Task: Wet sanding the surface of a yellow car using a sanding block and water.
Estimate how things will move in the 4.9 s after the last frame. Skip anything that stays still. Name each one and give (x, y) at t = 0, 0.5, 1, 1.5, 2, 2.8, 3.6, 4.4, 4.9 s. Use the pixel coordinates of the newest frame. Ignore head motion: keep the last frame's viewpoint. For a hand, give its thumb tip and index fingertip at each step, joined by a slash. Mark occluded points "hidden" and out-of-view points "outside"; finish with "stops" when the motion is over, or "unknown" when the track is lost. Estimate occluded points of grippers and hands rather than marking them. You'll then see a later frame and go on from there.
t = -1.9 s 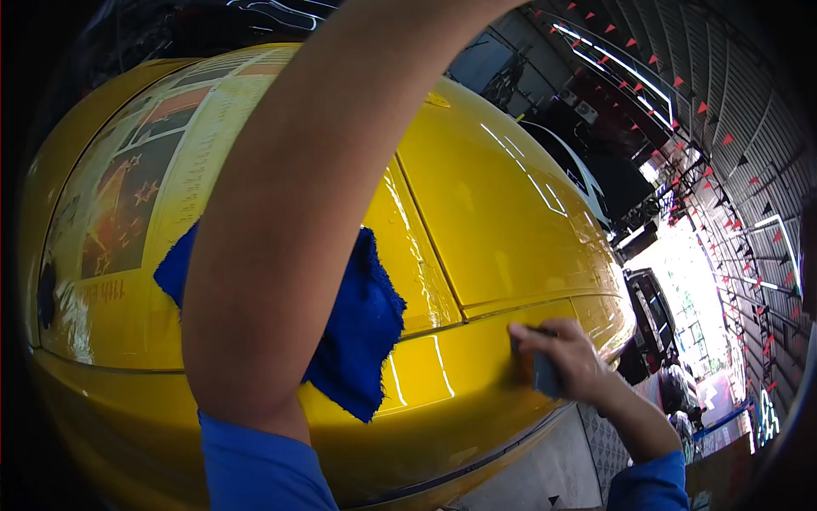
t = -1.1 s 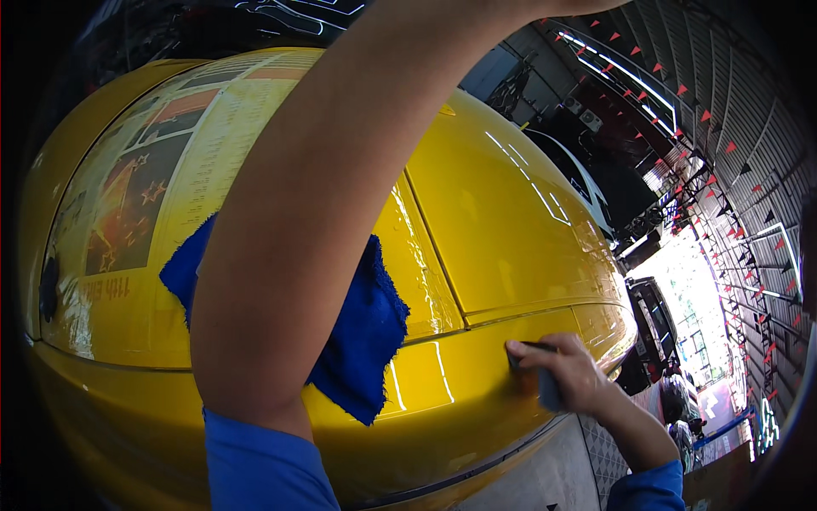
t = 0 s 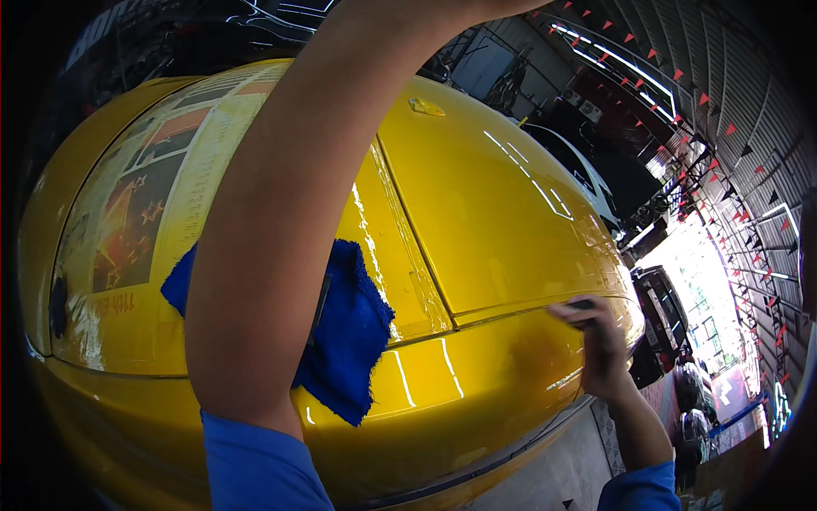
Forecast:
black sandpaper-wrapped sanding block: (582, 314) (572, 327) (547, 330) (549, 331) (549, 330) (567, 326) (557, 314) (550, 324) (549, 308)
left hand: outside outside (641, 11)/(642, 48) (682, 130)/(665, 141) (676, 157)/(673, 160) (700, 161)/(692, 161) (697, 175)/(689, 164) (674, 188)/(679, 172) (687, 172)/(677, 161)
right hand: (577, 336)/(570, 307) (549, 333)/(559, 325) (516, 342)/(532, 340) (514, 342)/(529, 348) (515, 341)/(529, 348) (530, 323)/(542, 330) (527, 318)/(540, 326) (522, 330)/(537, 339) (520, 324)/(537, 332)

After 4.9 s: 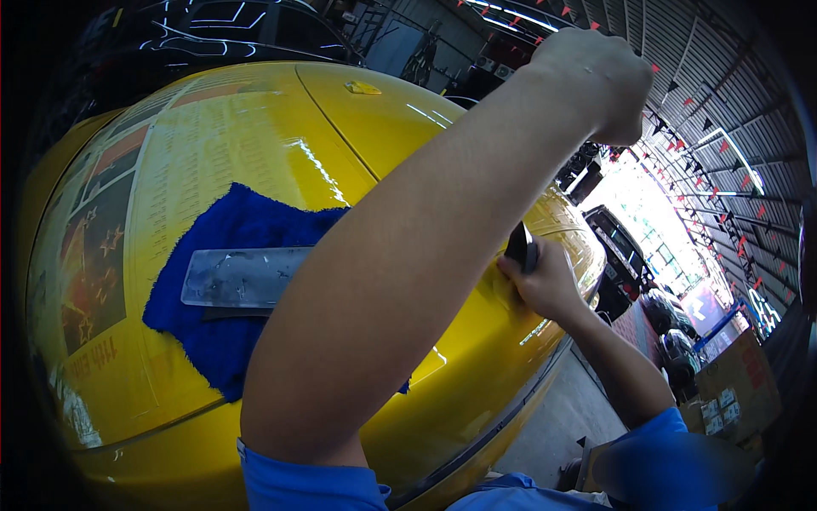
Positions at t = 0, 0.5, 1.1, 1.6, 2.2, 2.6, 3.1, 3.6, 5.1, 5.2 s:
black sandpaper-wrapped sanding block: (522, 248) (526, 255) (528, 271) (513, 244) (604, 326) (556, 370) (548, 426) (572, 353) (548, 304) (547, 302)
left hand: (625, 104)/(614, 97) (611, 102)/(603, 98) (607, 113)/(598, 105) (595, 101)/(584, 100) (593, 76)/(589, 73) (557, 406)/(551, 374) (524, 449)/(524, 441) (604, 306)/(608, 280) (616, 59)/(607, 49) (615, 58)/(605, 48)
right hand: (500, 269)/(517, 273) (501, 279)/(517, 282) (504, 283)/(515, 282) (496, 264)/(510, 267) (591, 317)/(586, 311) (553, 368)/(533, 372) (561, 423)/(529, 433) (559, 364)/(569, 330) (544, 317)/(524, 284) (543, 316)/(524, 284)

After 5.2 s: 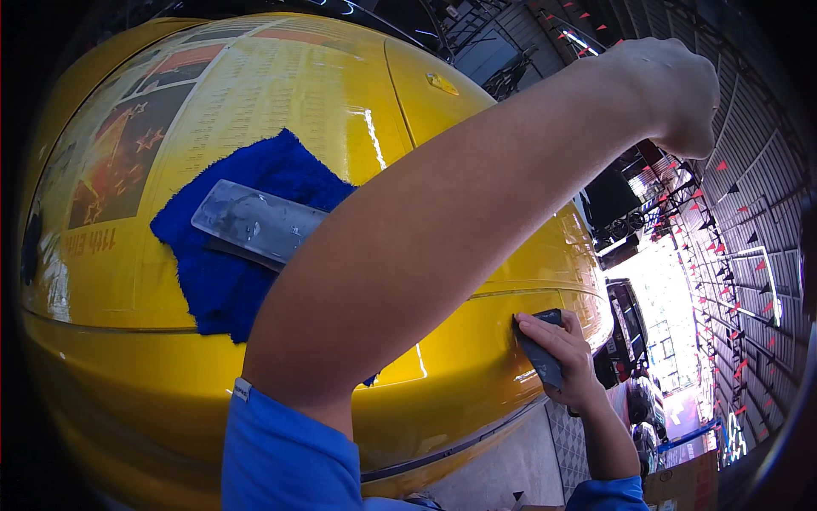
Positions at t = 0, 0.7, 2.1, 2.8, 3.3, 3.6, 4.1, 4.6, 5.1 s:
black sandpaper-wrapped sanding block: (540, 350) (544, 345) (545, 325) (540, 316) (535, 347) (535, 349) (539, 325) (539, 322) (536, 333)
left hand: (691, 135)/(684, 122) (709, 145)/(690, 132) (672, 109)/(673, 97) (683, 104)/(687, 101) (674, 85)/(671, 95) (669, 83)/(663, 95) (681, 82)/(676, 105) (681, 86)/(677, 105) (695, 80)/(690, 97)
right hand: (531, 362)/(524, 324) (536, 357)/(522, 315) (533, 342)/(524, 325) (525, 334)/(517, 319) (529, 352)/(518, 343) (526, 355)/(516, 343) (530, 343)/(518, 330) (527, 334)/(519, 325) (529, 335)/(519, 319)

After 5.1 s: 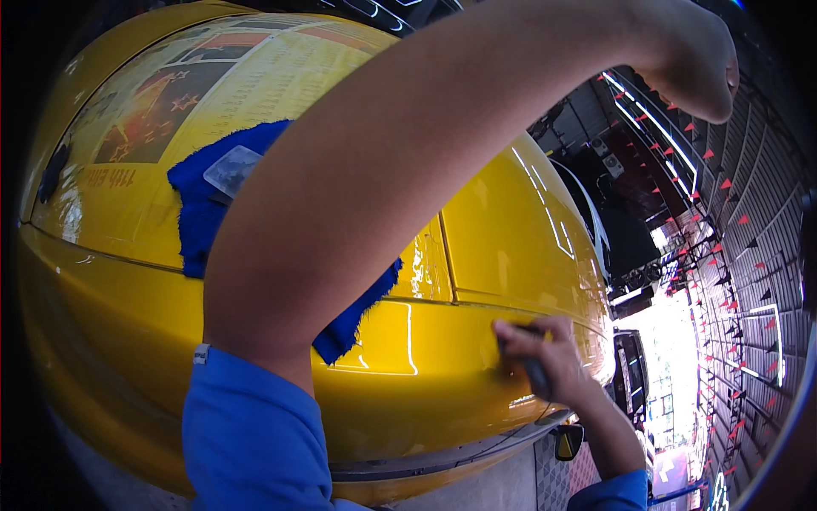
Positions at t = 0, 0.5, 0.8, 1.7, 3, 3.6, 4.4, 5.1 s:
black sandpaper-wrapped sanding block: (530, 362) (519, 374) (616, 366) (560, 366) (564, 381) (573, 385) stops
blue microfiber cloth: (211, 201) (211, 201) (211, 201) (211, 201) (211, 201) (352, 306) (475, 320) (348, 320)
clear acrylic sanding block: (234, 171) (234, 171) (234, 171) (268, 162) (154, 100) (163, 137) stops
left hand: (702, 81)/(701, 106) (706, 116)/(707, 113) (703, 125)/(693, 113) (266, 190)/(281, 139) (211, 139)/(210, 103) (352, 291)/(388, 256) (489, 318)/(523, 284) (391, 323)/(418, 275)
right hand: (522, 364)/(514, 343) (519, 371)/(507, 353) (603, 347)/(599, 329) (559, 363)/(562, 344) (562, 376)/(567, 358) (574, 377)/(575, 359) stops

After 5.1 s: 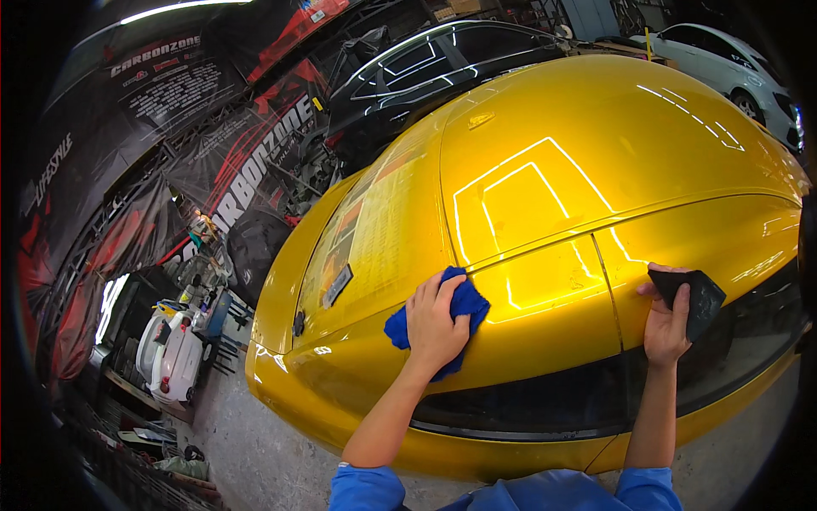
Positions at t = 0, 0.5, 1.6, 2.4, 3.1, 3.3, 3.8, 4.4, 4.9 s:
black sandpaper-wrapped sanding block: (691, 299) (693, 305) (698, 303) (701, 314) (701, 306) (701, 311) (701, 320) (699, 315) (696, 310)
blue microfiber cloth: (442, 319) (534, 279) (434, 317) (562, 272) (433, 335) (461, 321) (556, 275) (565, 313) (424, 324)
left hand: (461, 311)/(459, 277) (558, 273)/(570, 242) (427, 307)/(412, 282) (580, 275)/(593, 248) (417, 327)/(421, 303) (456, 309)/(464, 287) (568, 265)/(589, 247) (566, 321)/(592, 313) (418, 300)/(423, 284)
right hand: (686, 288)/(671, 268) (689, 292)/(675, 272) (694, 290)/(688, 265) (699, 297)/(686, 276) (697, 295)/(686, 272) (699, 300)/(687, 277) (699, 307)/(684, 286) (694, 303)/(680, 283) (693, 298)/(681, 277)

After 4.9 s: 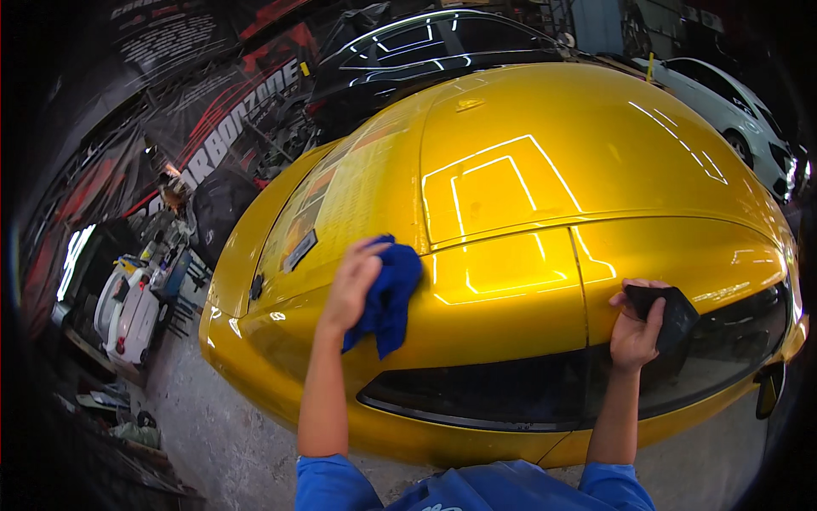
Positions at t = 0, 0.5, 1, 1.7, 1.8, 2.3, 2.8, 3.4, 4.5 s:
black sandpaper-wrapped sanding block: (664, 314) (671, 315) (685, 297) (681, 311) (683, 310) (686, 299) (669, 296) (663, 317) (592, 327)
blue microfiber cloth: (388, 294) (438, 294) (510, 294) (407, 307) (445, 303) (562, 282) (363, 238) (395, 203) (336, 254)
left hand: (385, 268)/(391, 252) (472, 268)/(467, 254) (579, 254)/(568, 250) (438, 269)/(429, 263) (486, 265)/(476, 261) (600, 227)/(592, 224) (366, 205)/(362, 207) (416, 202)/(416, 180) (462, 361)/(461, 328)
right hand: (662, 303)/(652, 280) (671, 303)/(662, 278) (683, 297)/(677, 270) (680, 305)/(673, 278) (683, 306)/(675, 278) (702, 315)/(679, 261) (659, 296)/(649, 285) (649, 311)/(649, 291) (568, 345)/(598, 301)

